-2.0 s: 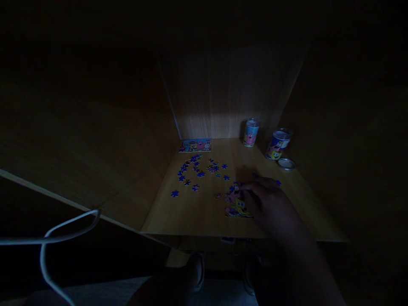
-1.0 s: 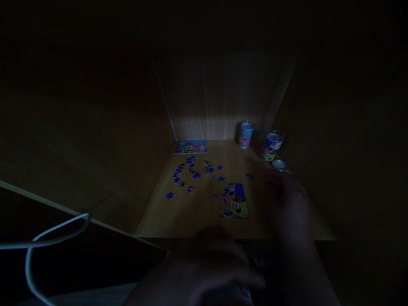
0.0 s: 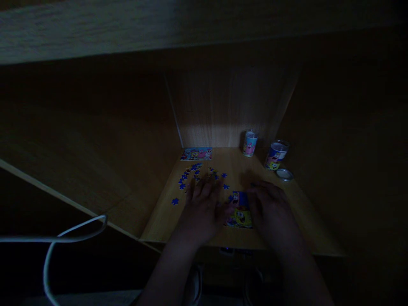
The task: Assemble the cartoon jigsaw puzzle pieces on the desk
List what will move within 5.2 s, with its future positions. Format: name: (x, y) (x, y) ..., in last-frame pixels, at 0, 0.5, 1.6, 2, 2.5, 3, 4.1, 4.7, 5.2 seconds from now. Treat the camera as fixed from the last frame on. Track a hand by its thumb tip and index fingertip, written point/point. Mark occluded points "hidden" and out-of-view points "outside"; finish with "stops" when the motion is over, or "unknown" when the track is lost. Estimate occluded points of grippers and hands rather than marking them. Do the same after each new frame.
left hand: (230, 206)/(222, 183) (233, 211)/(222, 183) (235, 207)/(224, 180) (235, 208)/(222, 182) (230, 207)/(216, 183) (197, 202)/(184, 185) (203, 199)/(194, 180) (202, 193)/(195, 176) (201, 192)/(195, 177)

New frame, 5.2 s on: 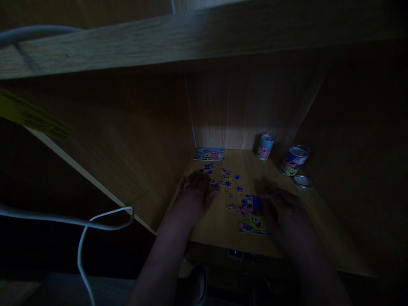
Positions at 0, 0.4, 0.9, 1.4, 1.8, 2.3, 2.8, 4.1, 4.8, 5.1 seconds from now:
small pink jigsaw piece: (231, 207) (231, 207) (231, 207) (231, 207) (233, 207) (235, 214) (229, 205) (243, 214) (244, 216) (244, 218)
left hand: (215, 192)/(208, 176) (222, 200)/(219, 181) (214, 204)/(217, 199) (231, 211)/(230, 209) (230, 210)/(231, 211) (229, 214)/(232, 218) (227, 207)/(232, 208) (245, 237)/(244, 224) (243, 230)/(244, 227) (243, 229)/(244, 226)
right hand: (266, 203)/(261, 201) (266, 204)/(261, 200) (266, 203)/(261, 199) (266, 203)/(261, 199) (267, 203)/(261, 199) (266, 203)/(261, 199) (267, 203)/(261, 199) (251, 218)/(248, 209) (250, 219)/(245, 207) (250, 219)/(245, 207)

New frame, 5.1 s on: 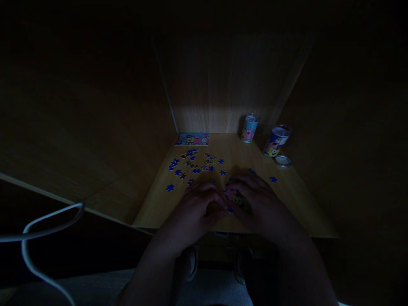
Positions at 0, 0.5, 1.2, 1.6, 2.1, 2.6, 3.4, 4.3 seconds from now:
small pink jigsaw piece: (226, 201) (226, 202) (224, 205) (205, 199) hidden hidden hidden hidden
small pink and blue jigsaw piece: hidden hidden hidden (212, 193) (212, 194) (216, 197) (225, 197) (225, 196)
left hand: (225, 212)/(225, 210) (227, 214)/(227, 207) (224, 211)/(223, 211) (201, 200)/(197, 206) (214, 201)/(215, 198) (213, 201)/(219, 201) (218, 203)/(223, 206) (223, 201)/(229, 204)
right hand: (231, 202)/(227, 191) (232, 201)/(228, 192) (233, 201)/(228, 193) (232, 202)/(228, 191) (232, 201)/(228, 191) (233, 201)/(228, 191) (235, 194)/(229, 190) (236, 195)/(230, 191)

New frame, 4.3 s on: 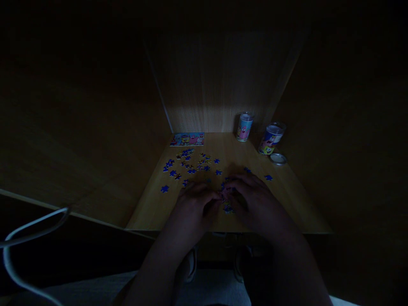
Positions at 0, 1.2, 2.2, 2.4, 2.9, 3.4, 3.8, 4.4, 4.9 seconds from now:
small pink and blue jigsaw piece: (220, 196) (221, 196) (220, 198) (220, 198) (219, 198) (217, 199) (204, 195) (201, 195) (201, 195)
left hand: (217, 201)/(223, 204) (217, 203)/(220, 205) (199, 189)/(206, 190) (203, 191)/(209, 193) (217, 205)/(217, 204) (214, 204)/(214, 207) (200, 195)/(196, 202) (166, 207)/(174, 213) (200, 265)/(205, 276)

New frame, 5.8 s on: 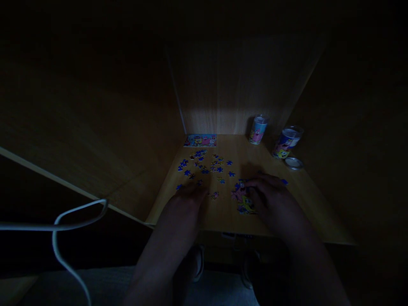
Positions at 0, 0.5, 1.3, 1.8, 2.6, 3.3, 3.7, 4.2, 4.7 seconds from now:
small pink jigsaw piece: (207, 194) (199, 200) (210, 212) (214, 212) (234, 206) (234, 206) (237, 208) stops
left hand: (196, 203)/(210, 194) (194, 198)/(200, 200) (206, 215)/(212, 217) (211, 217)/(214, 219) (232, 213)/(236, 212) (229, 212)/(231, 210) (234, 213)/(238, 215) (237, 214)/(238, 210) (236, 215)/(241, 214)

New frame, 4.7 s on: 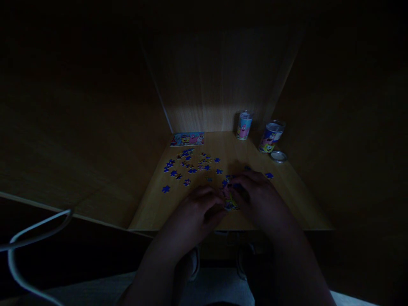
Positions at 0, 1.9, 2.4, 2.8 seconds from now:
left hand: (223, 213)/(226, 212) (211, 241)/(209, 202) (191, 193)/(179, 174) (189, 186)/(177, 170)

